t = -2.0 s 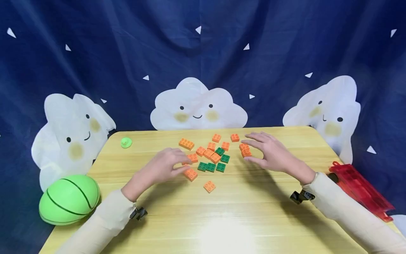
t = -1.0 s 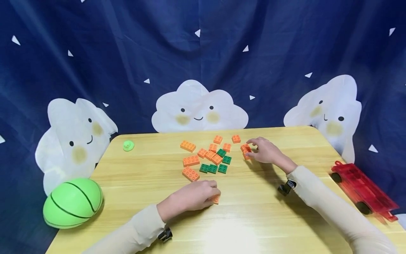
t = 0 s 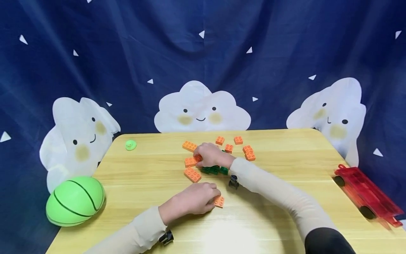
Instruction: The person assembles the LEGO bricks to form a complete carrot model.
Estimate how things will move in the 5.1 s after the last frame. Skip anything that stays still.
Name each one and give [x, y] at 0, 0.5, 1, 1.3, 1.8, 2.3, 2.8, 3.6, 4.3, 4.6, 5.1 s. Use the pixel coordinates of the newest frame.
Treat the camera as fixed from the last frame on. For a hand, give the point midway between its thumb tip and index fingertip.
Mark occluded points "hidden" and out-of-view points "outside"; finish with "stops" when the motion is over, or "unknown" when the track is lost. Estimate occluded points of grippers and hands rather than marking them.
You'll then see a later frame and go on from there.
long orange brick: [192, 162] [202, 158] [225, 181] [221, 194] [218, 197] [219, 199] [219, 200] [218, 197] [217, 192] stops
left hand: [214, 205] [213, 204] [213, 203] [209, 205] [213, 203] [213, 207] [213, 207] [215, 203] [215, 197] [206, 174] [197, 183]
right hand: [194, 164] [202, 159] [226, 184] [223, 198] [219, 201] [221, 204] [223, 205] [222, 203] [219, 198] [216, 196] [216, 194]

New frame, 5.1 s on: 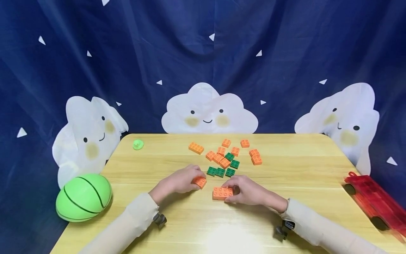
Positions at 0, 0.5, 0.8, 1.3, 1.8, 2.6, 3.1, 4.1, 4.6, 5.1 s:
long orange brick: [199, 182] [203, 182] [209, 184] [212, 188] stops
left hand: [202, 185] [210, 184] [215, 187] [219, 193] stops
right hand: [222, 196] [221, 197] [221, 198] [222, 198] [221, 197] [222, 198] [222, 180] [195, 150] [193, 151] [194, 143]

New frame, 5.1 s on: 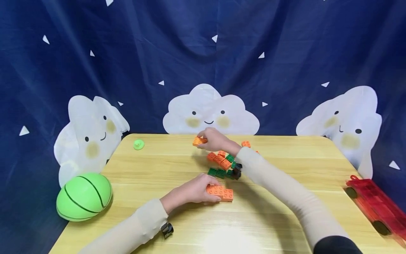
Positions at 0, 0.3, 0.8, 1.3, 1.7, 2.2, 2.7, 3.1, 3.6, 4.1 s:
long light-orange brick: [200, 142] [219, 149] [237, 173] [234, 187] [233, 189] stops
left hand: [220, 196] [221, 198] [221, 197] [221, 197] [221, 197] [221, 197] [221, 198] [221, 199] [220, 176] [211, 158]
right hand: [195, 144] [213, 153] [229, 176] [226, 191] [225, 194] [225, 195] [225, 194] [224, 198] stops

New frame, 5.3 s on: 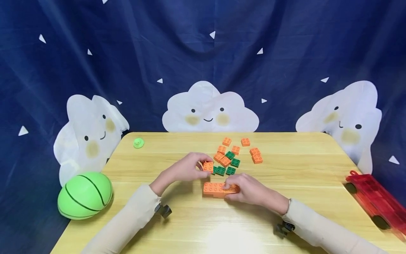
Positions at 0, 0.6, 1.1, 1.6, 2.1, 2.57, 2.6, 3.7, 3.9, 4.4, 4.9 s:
small orange square brick: [208, 167] [207, 183] stops
left hand: [211, 170] [210, 186] [212, 187] stops
right hand: [224, 197] [225, 197] [225, 198] [225, 198] [225, 198] [225, 198] [225, 198] [228, 166] [229, 161] [228, 166] [225, 163]

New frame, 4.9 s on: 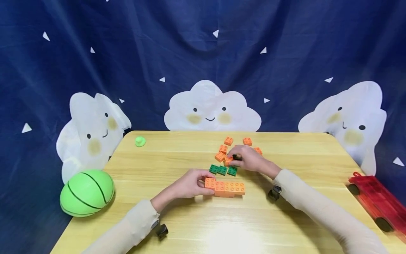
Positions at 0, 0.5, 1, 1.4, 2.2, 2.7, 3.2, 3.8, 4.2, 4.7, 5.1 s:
small orange square brick: [229, 161] [225, 173] [228, 179] [236, 179] [236, 182] stops
left hand: [215, 188] [215, 188] [213, 188] [222, 188] [219, 193] [220, 193] [220, 193] [220, 193] [220, 193] [223, 177] [220, 158]
right hand: [227, 162] [224, 178] [229, 185] [237, 186] [239, 189] stops

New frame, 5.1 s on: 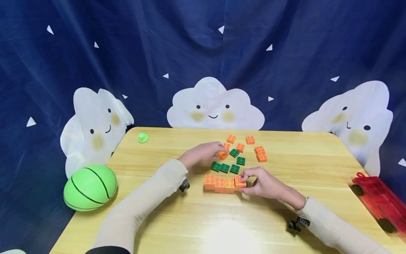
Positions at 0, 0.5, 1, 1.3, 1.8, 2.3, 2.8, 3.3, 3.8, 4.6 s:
small orange square brick: [223, 155] [220, 156] [221, 156] [221, 173] [221, 180] stops
left hand: [223, 156] [221, 159] [223, 158] [224, 176] [224, 183] stops
right hand: [242, 190] [242, 189] [243, 189] [243, 190] [243, 190] [243, 189] [243, 189] [243, 189] [242, 147] [241, 150]

